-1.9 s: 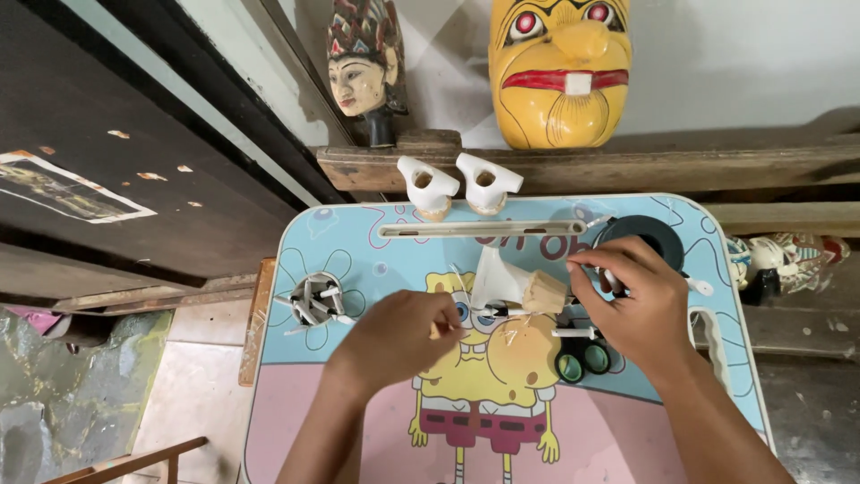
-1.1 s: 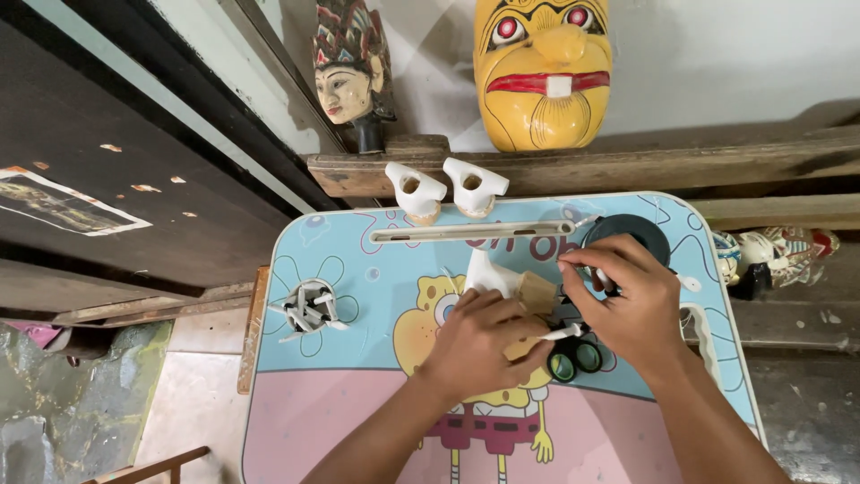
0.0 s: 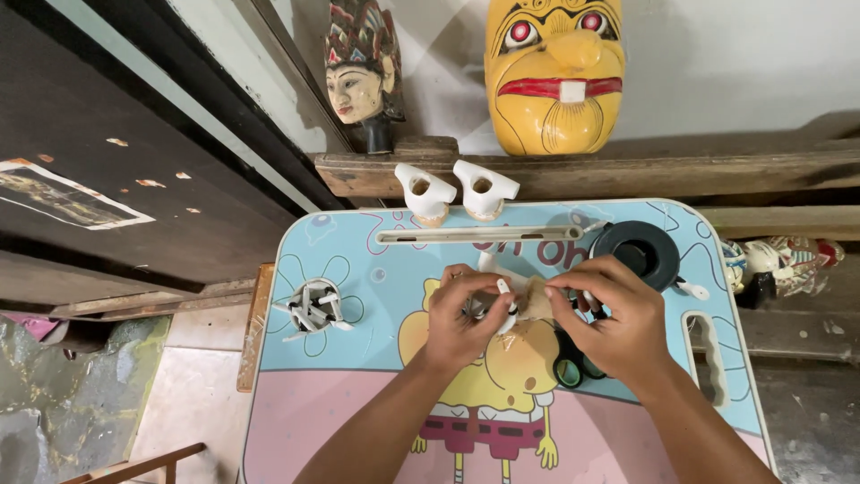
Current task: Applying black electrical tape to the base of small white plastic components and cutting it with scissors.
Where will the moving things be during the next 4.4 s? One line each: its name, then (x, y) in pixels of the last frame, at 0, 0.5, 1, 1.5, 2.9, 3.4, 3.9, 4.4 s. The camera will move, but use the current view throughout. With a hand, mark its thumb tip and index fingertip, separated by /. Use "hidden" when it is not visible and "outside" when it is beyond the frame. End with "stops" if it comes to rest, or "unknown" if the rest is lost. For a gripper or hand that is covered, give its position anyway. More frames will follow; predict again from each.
white plastic limb piece with black tape: (508, 301) (515, 301) (518, 303) (510, 295) (491, 309) stops
white plastic limb piece with black tape: (589, 304) (579, 309) (581, 310) (581, 307) (577, 310) (578, 308) (577, 313) (572, 323)
left hand: (512, 292)/(503, 279) (526, 301)/(523, 291) (528, 303)/(525, 292) (522, 299)/(519, 272) (527, 301)/(524, 292) stops
right hand: (553, 283)/(556, 284) (547, 286)/(544, 292) (546, 287)/(547, 296) (548, 288)/(546, 293) (539, 298)/(540, 296) (539, 299)/(541, 292) (538, 296)/(530, 288) (539, 295)/(535, 302)

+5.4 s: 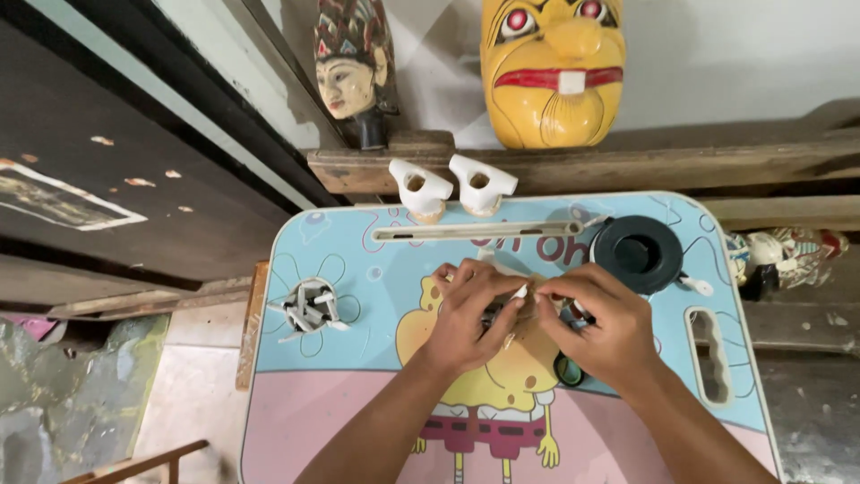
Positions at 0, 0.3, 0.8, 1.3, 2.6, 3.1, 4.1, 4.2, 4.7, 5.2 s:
left hand: (521, 299)/(529, 282) (523, 303)/(530, 287) (528, 305)/(534, 291) (529, 305)/(535, 293) (527, 306)/(535, 292) (527, 300)/(531, 280) (519, 293)/(519, 289) (514, 289)/(518, 291) (522, 311)/(512, 278) (521, 293)/(523, 282)
right hand: (543, 288)/(543, 291) (541, 289)/(543, 293) (542, 291)/(537, 296) (535, 296)/(530, 296) (535, 297)/(535, 297) (540, 297)/(533, 294) (525, 307)/(522, 290) stops

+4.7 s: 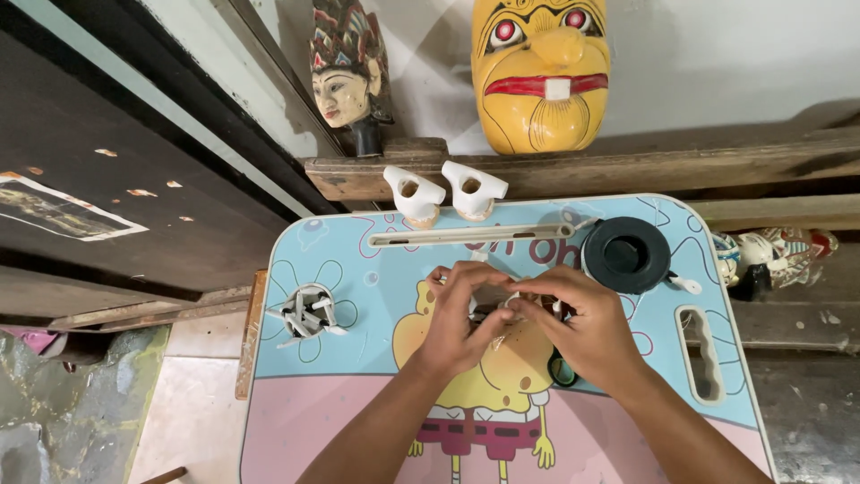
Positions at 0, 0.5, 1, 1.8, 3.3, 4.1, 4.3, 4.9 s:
white plastic limb piece with black tape: (558, 308) (560, 308) (559, 304) (526, 313) (513, 307) (502, 313) stops
white string: hidden hidden hidden (567, 229) (573, 253) (575, 242) (591, 264) (599, 313)
left hand: (515, 311)/(505, 278) (515, 293)/(516, 281) (511, 286)/(502, 276) (482, 285)/(481, 283) (494, 298)/(484, 293) (483, 297)/(479, 296) (493, 297)/(480, 289) (492, 294)/(477, 286)
right hand: (515, 302)/(511, 285) (520, 303)/(514, 284) (554, 311)/(528, 279) (548, 301)/(537, 288) (542, 307)/(538, 301) (547, 309)/(538, 296) (605, 274)/(591, 263) (631, 348)/(629, 348)

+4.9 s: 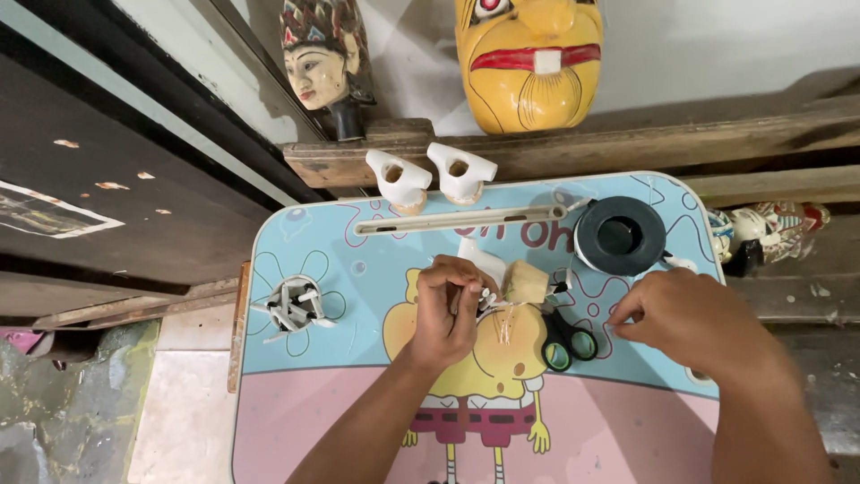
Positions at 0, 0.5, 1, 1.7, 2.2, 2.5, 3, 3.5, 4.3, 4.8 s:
black spool: (619, 235) (619, 235) (599, 241) (580, 240) stops
white string: (591, 302) (587, 302) (577, 279) (663, 217) (653, 243) (648, 233) (652, 210) (624, 220) (600, 201) (556, 216)
right hand: (625, 336)/(623, 336) (617, 346)/(622, 339) (598, 303)/(589, 288) (729, 204)/(760, 192) (699, 269)/(701, 270) (673, 280)/(671, 273) (689, 216)/(667, 202) (633, 231)/(618, 217) (621, 205)/(622, 196) (569, 224)/(571, 221)

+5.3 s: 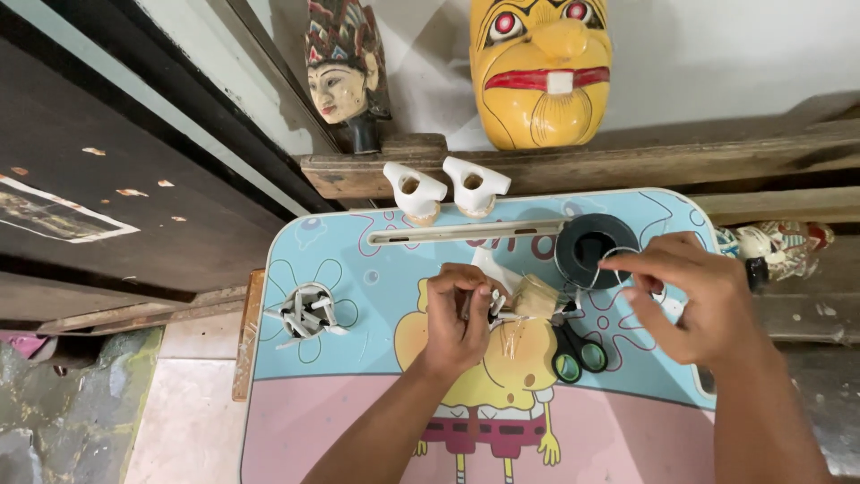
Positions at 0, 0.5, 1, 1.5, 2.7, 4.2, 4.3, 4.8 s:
white string: (607, 255) (610, 263) (588, 275) (580, 267) (576, 273) (573, 263) (574, 265) (575, 221)
right hand: (632, 293)/(610, 269) (632, 276)/(622, 245) (609, 288)/(601, 267) (604, 276)/(594, 256) (592, 279)/(589, 267) (595, 301)/(570, 264) (592, 300)/(572, 268) (546, 293)/(528, 283)

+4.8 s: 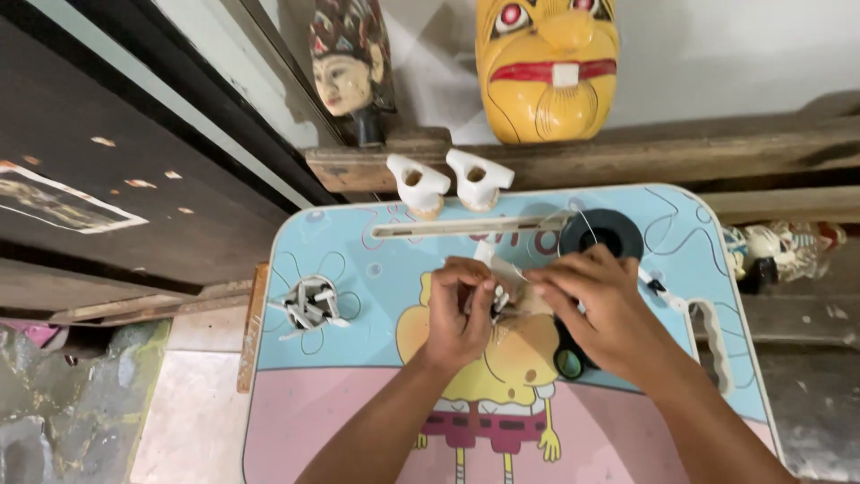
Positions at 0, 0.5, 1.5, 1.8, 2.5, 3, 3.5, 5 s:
white plastic limb piece with black tape: (497, 298) (495, 298) (497, 298) (493, 297) (477, 289) (464, 286) (474, 295) (468, 294)
white plastic limb piece with black tape: (504, 301) (500, 302) (503, 300) (500, 299) (483, 299) (474, 296) (480, 304) (478, 306)
white string: (571, 215) (567, 213) (569, 211) (567, 211) (595, 266) (560, 262) (505, 276) (494, 261)
left hand: (492, 281)/(479, 283) (489, 281)/(478, 284) (492, 281)/(481, 282) (487, 280)/(477, 282) (466, 272)/(450, 269) (444, 268)/(435, 277) (458, 275)/(445, 284) (448, 272)/(441, 282)
right hand: (542, 287)/(524, 277) (535, 300)/(521, 287) (522, 296)/(520, 297) (528, 286)/(527, 281) (640, 237)/(628, 221) (582, 244)/(562, 244) (535, 274)/(508, 270) (500, 295)/(498, 301)

